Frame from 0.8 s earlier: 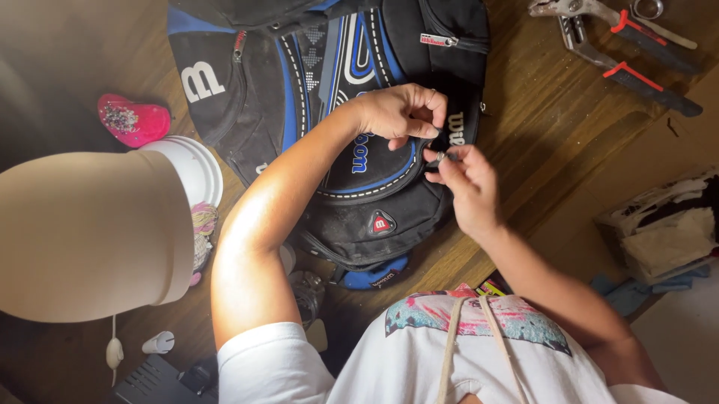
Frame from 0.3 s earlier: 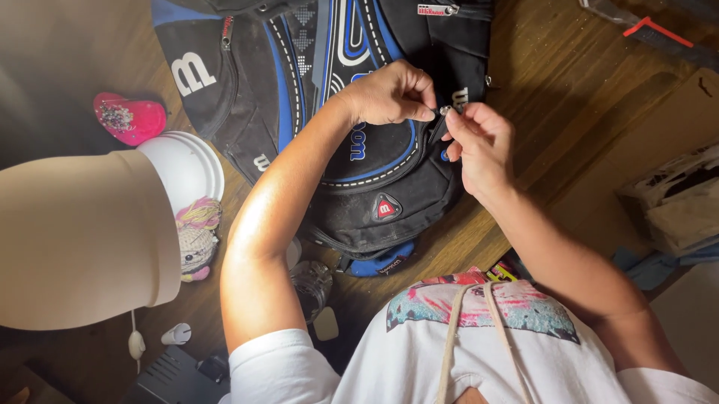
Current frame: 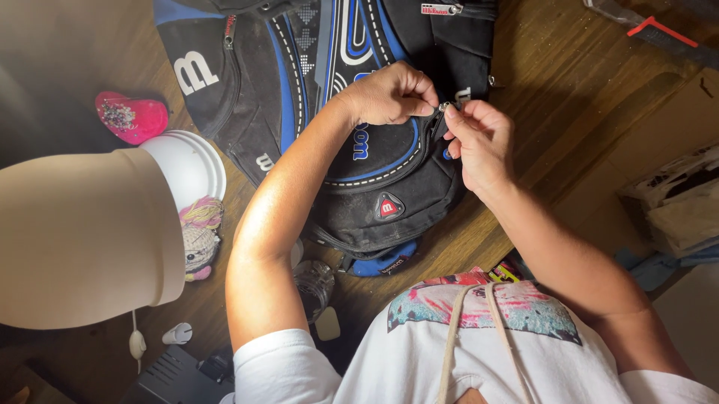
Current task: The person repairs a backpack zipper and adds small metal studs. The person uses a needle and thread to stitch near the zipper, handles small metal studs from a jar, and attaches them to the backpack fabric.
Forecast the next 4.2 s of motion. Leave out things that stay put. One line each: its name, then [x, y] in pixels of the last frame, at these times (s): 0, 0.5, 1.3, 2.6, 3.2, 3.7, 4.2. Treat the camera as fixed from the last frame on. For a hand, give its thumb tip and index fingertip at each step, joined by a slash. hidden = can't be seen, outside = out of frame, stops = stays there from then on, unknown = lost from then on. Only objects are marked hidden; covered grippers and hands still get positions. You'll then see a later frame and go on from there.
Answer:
small metal zipper slider: [446, 107] [445, 108] [443, 110] [440, 115] [430, 113] [427, 112] hidden
left hand: [432, 110]/[432, 114] [432, 110]/[431, 115] [433, 110]/[435, 109] [431, 107]/[434, 108] [429, 103]/[425, 108] [426, 104]/[427, 108] [439, 94]/[430, 103]
right hand: [446, 107]/[449, 114] [445, 111]/[447, 115] [446, 112]/[444, 113] [440, 120]/[437, 103] [436, 107]/[439, 107] [429, 106]/[435, 112] [448, 115]/[451, 116]

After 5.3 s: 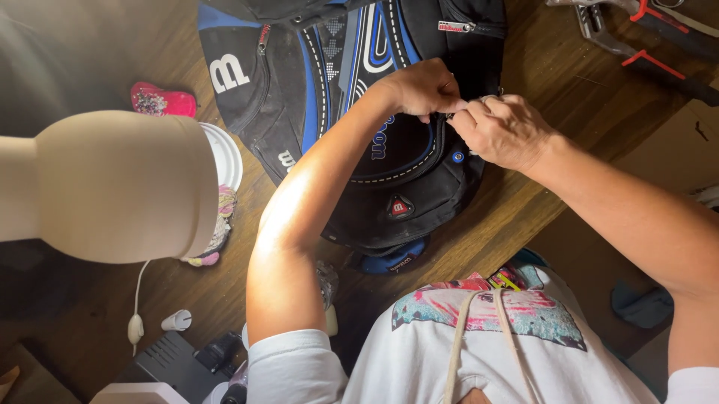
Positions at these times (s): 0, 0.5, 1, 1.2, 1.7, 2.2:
small metal zipper slider: [449, 116] hidden hidden hidden [459, 125] [458, 128]
left hand: [467, 107]/[443, 113] [456, 97]/[457, 112] [477, 98]/[479, 103] [475, 97]/[475, 99] [449, 93]/[442, 81] [449, 166]/[443, 172]
right hand: [463, 108]/[473, 124] [471, 114]/[475, 121] [469, 128]/[475, 126] [479, 122]/[479, 115] [466, 114]/[460, 108] [454, 117]/[453, 118]

